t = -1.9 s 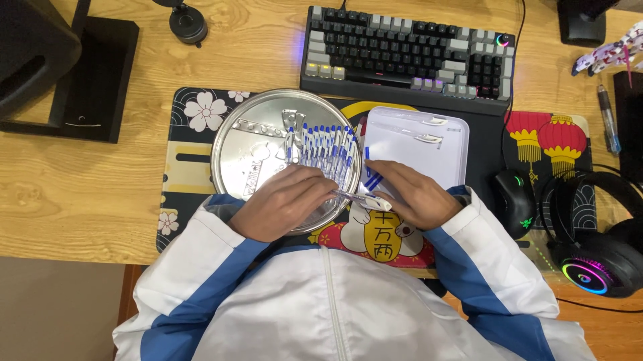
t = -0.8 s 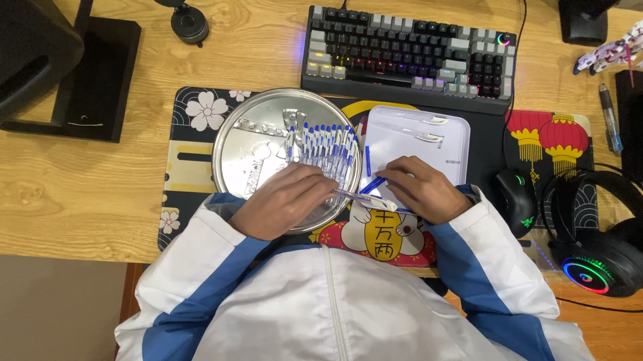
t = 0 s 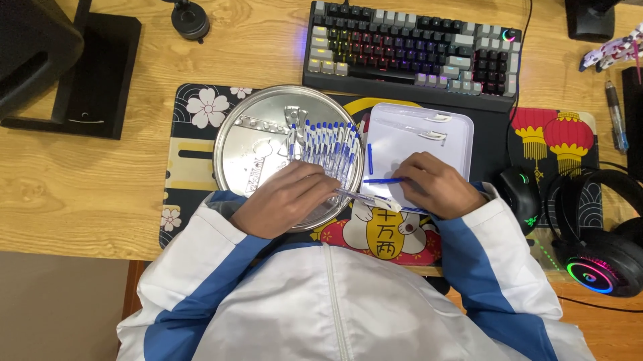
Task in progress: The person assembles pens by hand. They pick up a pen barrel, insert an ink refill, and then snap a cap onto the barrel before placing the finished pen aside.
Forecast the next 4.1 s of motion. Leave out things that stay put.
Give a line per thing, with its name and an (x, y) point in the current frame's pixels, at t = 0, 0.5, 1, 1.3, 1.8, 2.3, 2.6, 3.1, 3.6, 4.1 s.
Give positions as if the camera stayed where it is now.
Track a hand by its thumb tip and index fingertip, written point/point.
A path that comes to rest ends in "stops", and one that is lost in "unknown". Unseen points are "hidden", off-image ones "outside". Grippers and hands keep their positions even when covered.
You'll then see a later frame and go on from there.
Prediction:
clear pen barrel with white clip: (362, 198) (356, 178) (355, 174) (355, 175) (354, 173) (355, 173) (356, 175) stops
blue pen plunger cap: (391, 180) (403, 171) (414, 175) (409, 171) (432, 164) (424, 170) (420, 173) (412, 180) (407, 179) (405, 183)
left hand: (334, 197)/(338, 189) (329, 183)/(333, 173) (325, 176)/(323, 170) (324, 177)/(324, 171) (323, 176)/(322, 168) (325, 177)/(330, 169) (325, 179)/(329, 169) (324, 180)/(329, 172) (326, 182)/(333, 175) (327, 181)/(336, 172)
right hand: (402, 181)/(397, 174) (414, 178)/(406, 171) (431, 173)/(428, 168) (427, 173)/(423, 167) (441, 164)/(448, 161) (405, 162)/(405, 160) (406, 159)/(405, 157) (412, 173)/(403, 171) (408, 183)/(401, 174) (405, 189)/(399, 178)

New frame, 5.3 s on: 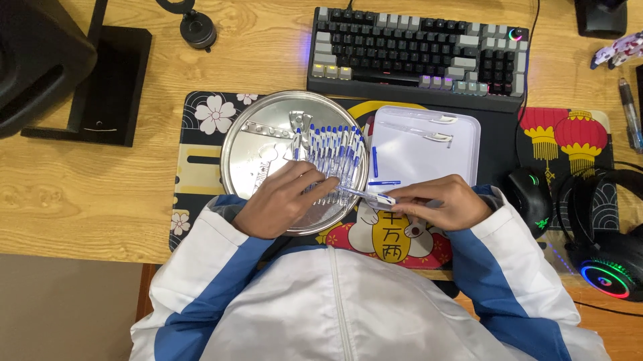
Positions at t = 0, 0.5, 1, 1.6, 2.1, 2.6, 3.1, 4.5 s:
clear pen barrel with white clip: (359, 194) (362, 191) (369, 200) (372, 207) (375, 209) (374, 205) (363, 199) (296, 163)
blue pen plunger cap: (401, 203) (417, 197) (426, 214) (411, 217) (417, 221) (417, 214) (399, 202) (311, 130)
left hand: (321, 186)/(337, 179) (325, 193)/(337, 182) (326, 195)/(337, 185) (332, 200)/(342, 191) (338, 200)/(345, 190) (339, 201)/(349, 188) (339, 203)/(349, 190) (297, 169)/(297, 150)
right hand: (399, 206)/(389, 193) (401, 200)/(398, 185) (416, 225)/(397, 200) (418, 225)/(400, 207) (392, 229)/(383, 210) (388, 217)/(376, 203) (389, 210)/(376, 183) (393, 203)/(378, 185)

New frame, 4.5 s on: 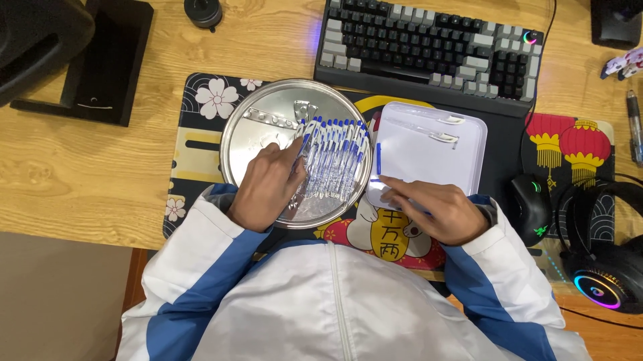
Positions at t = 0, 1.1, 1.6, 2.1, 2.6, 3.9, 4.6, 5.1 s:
clear pen barrel with white clip: (428, 133) (428, 133) (428, 133) (428, 133) (425, 136) (376, 192) (373, 181) (376, 187)
left hand: (301, 160)/(302, 140) (295, 156)/(290, 135) (304, 156)/(297, 140) (298, 158)/(295, 136) (303, 160)/(298, 135) (338, 195)/(351, 183) (335, 188)/(344, 175) (336, 192)/(348, 179)
right hand: (398, 200)/(384, 181) (417, 180)/(417, 169) (418, 180)/(419, 170) (433, 166)/(434, 146) (439, 164)/(439, 145) (404, 192)/(399, 190) (429, 169)/(424, 157) (393, 173)/(387, 141)

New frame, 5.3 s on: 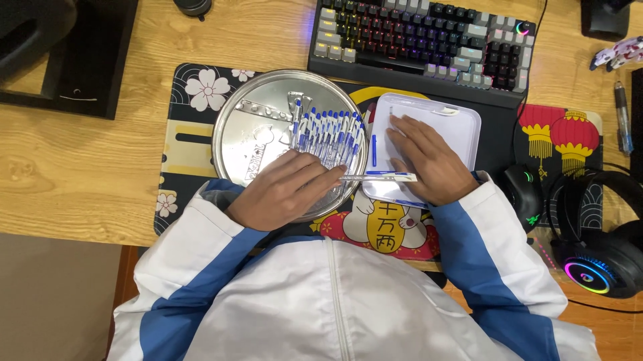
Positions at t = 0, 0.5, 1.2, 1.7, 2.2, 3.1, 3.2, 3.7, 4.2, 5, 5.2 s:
clear pen barrel with white clip: (377, 178) (375, 178) (375, 178) (374, 171) (372, 165) (375, 171) (372, 166) (376, 174) (377, 167) (374, 173) (374, 173)
small metal spring: (391, 110) (399, 127) (411, 151) (419, 163) (424, 164) (423, 167) (425, 161) (423, 174) (429, 162) hidden hidden
left hand: (335, 185)/(347, 171) (335, 185)/(346, 172) (334, 186)/(345, 171) (332, 180)/(341, 166) (331, 173)/(337, 162) (333, 177)/(341, 165) (331, 172)/(335, 161) (333, 180)/(343, 166) (334, 177)/(345, 164) (331, 177)/(343, 164) (333, 176)/(338, 163)
right hand: (392, 163)/(387, 133) (407, 152)/(400, 147) (419, 151)/(411, 149) (433, 161)/(431, 163) (432, 167)/(431, 169) (430, 166)/(429, 170) (442, 162)/(440, 168) (425, 170)/(428, 173) (428, 162)/(429, 168) (422, 175)/(420, 169) (413, 190)/(412, 171)

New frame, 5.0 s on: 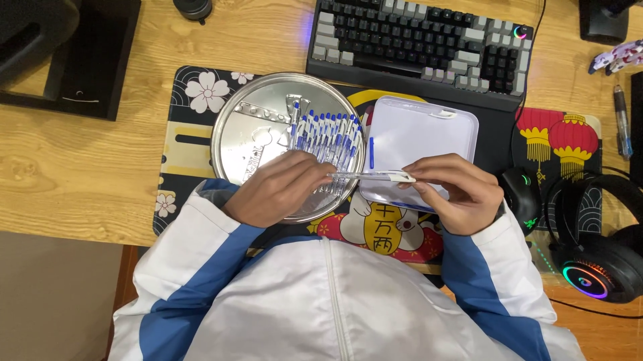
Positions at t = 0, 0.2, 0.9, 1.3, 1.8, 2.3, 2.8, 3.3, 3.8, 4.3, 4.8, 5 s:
clear pen barrel with white clip: (370, 176) (370, 176) (349, 174) (351, 176) (352, 176) (355, 173) (359, 168) (358, 172) (364, 177) stops
thin blue ink refill: hidden hidden (404, 207) (406, 208) (437, 185) (432, 177) (469, 188) (449, 184) (356, 176) stops
blue pen plunger cap: (380, 176) (380, 176) (380, 176) (380, 176) (380, 176) (380, 176) (380, 176) (380, 176) (382, 185) (383, 192) (417, 144) (417, 145)
left hand: (328, 180)/(339, 167) (329, 179)/(334, 166) (325, 177)/(330, 165) (324, 177)/(329, 165) (325, 175)/(325, 168) (326, 174)/(326, 166) (326, 170)/(326, 162) (325, 169)/(325, 161) (329, 178)/(333, 166) stops
right hand: (417, 179)/(415, 172) (409, 193)/(408, 175) (425, 213)/(421, 207) (425, 217)/(422, 209) (436, 190)/(431, 175) (427, 187)/(421, 179) (483, 196)/(450, 181) (462, 183)/(431, 182) (380, 187)/(377, 164) (379, 195)/(380, 186) (399, 184)/(398, 166) (401, 185)/(397, 170)

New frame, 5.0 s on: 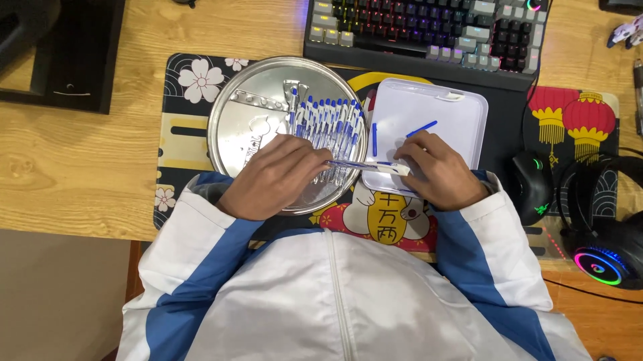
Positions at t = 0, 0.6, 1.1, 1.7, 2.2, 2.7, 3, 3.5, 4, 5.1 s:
clear pen barrel with white clip: (367, 166) (368, 168) (365, 162) (365, 159) (366, 163) (364, 166) (366, 171) (366, 187) (369, 170) (371, 185)
thin blue ink refill: (358, 165) (359, 167) (357, 162) (357, 159) (358, 163) (357, 165) (359, 169) (359, 183) (361, 168) (362, 182)
blue pen plunger cap: (422, 129) (425, 151) (508, 166) (467, 159) (418, 168) (422, 174) (423, 181) (416, 213) (427, 180) (409, 200)
right hand: (405, 172)/(400, 156) (425, 151)/(429, 147) (530, 159)/(532, 161) (455, 160)/(468, 145) (425, 169)/(421, 167) (420, 175)/(413, 167) (414, 187)/(405, 171) (435, 221)/(396, 194) (443, 189)/(412, 173) (414, 204)/(391, 186)

